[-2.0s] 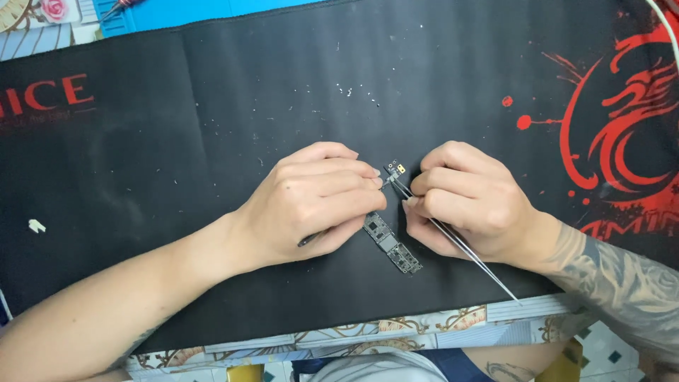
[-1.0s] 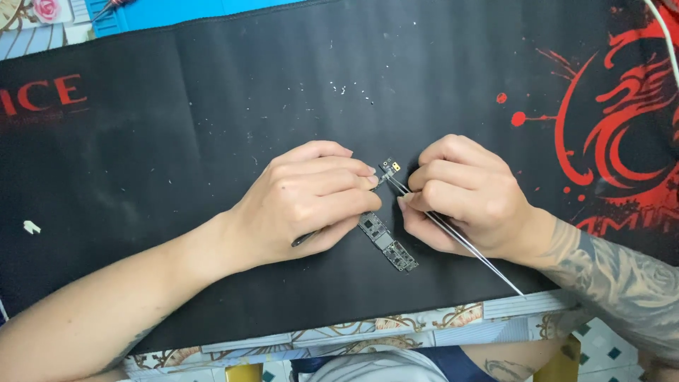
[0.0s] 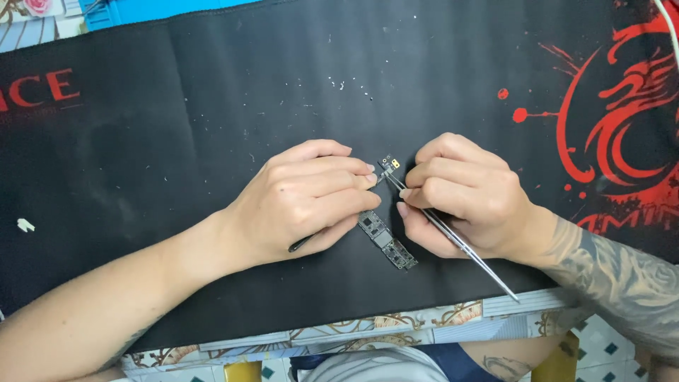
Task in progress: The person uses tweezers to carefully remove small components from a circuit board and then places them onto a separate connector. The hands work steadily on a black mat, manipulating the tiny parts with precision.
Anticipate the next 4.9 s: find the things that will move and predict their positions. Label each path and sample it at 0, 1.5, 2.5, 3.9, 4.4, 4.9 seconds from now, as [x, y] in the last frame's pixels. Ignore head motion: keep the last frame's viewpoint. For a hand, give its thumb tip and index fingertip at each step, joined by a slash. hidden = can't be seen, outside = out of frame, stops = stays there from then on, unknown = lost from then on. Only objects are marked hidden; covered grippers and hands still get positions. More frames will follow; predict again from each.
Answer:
right hand: [403, 195]/[422, 204] [406, 203]/[427, 212] [415, 187]/[424, 197] [407, 193]/[421, 202] stops

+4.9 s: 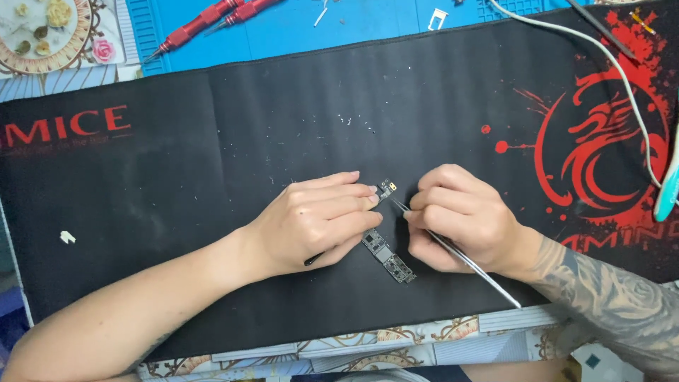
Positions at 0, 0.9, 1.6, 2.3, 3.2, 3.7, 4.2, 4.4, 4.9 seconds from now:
silver tweezers: [455, 251] [480, 234] [431, 282] [435, 295] [429, 299] stops
black tweezers: [316, 257] [324, 236] [323, 232] [327, 235] [324, 233] [324, 231] [324, 229] [324, 222] [324, 221]
left hand: [369, 225]/[380, 222] [361, 226]/[366, 231] [338, 230]/[344, 240] [339, 233]/[348, 244] [338, 233]/[344, 242] [336, 232]/[342, 240] [337, 232]/[345, 238] stops
right hand: [408, 215]/[415, 225] [413, 199]/[434, 213] [378, 237]/[401, 257] [378, 243]/[408, 266] [374, 242]/[408, 263] [376, 240]/[410, 263] [371, 242]/[408, 262] [376, 242]/[410, 265] [369, 246]/[406, 264]

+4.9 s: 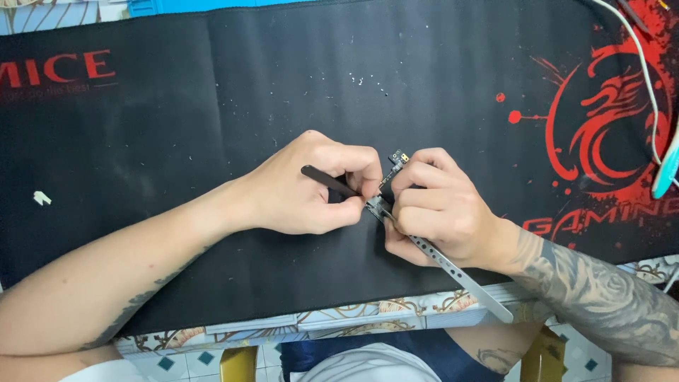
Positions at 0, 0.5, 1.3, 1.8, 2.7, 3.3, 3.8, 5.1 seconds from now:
small L-shaped circuit board: [381, 211] [381, 211] [381, 212] [382, 211] [388, 213] [400, 258] [405, 254] [406, 253]
silver tweezers: [445, 262] [443, 262] [444, 271] [448, 276] [460, 244] [486, 302] [478, 309] [470, 309]
black tweezers: [337, 186] [338, 189] [338, 190] [339, 189] [331, 153] [358, 243] [368, 235] [377, 230]
left hand: [354, 199]/[363, 202] [349, 201]/[357, 204] [353, 203]/[357, 206] [350, 202]/[358, 207] [374, 155]/[366, 145] [397, 234]/[400, 245] [398, 235]/[409, 249] [391, 231]/[399, 241]
right hand: [383, 213]/[422, 232] [383, 217]/[423, 234] [380, 227]/[424, 239] [385, 229]/[430, 241] [410, 228]/[427, 208] [458, 261]/[448, 259] [436, 270]/[451, 285] [430, 260]/[446, 285]

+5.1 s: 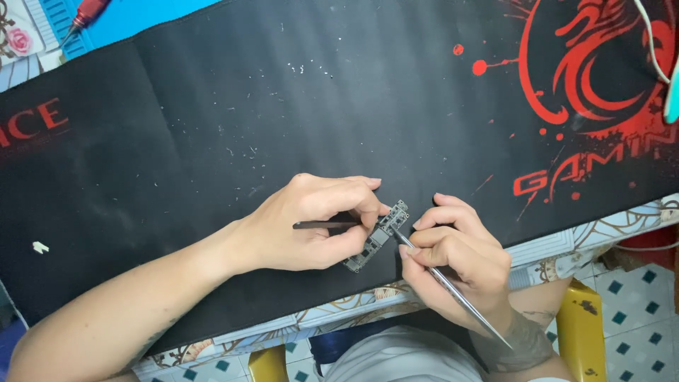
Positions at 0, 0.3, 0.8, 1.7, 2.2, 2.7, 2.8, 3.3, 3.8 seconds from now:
silver tweezers: [451, 288] [448, 292] [447, 290] [452, 289] [449, 288] [451, 291] [450, 292] [449, 294] [469, 287]

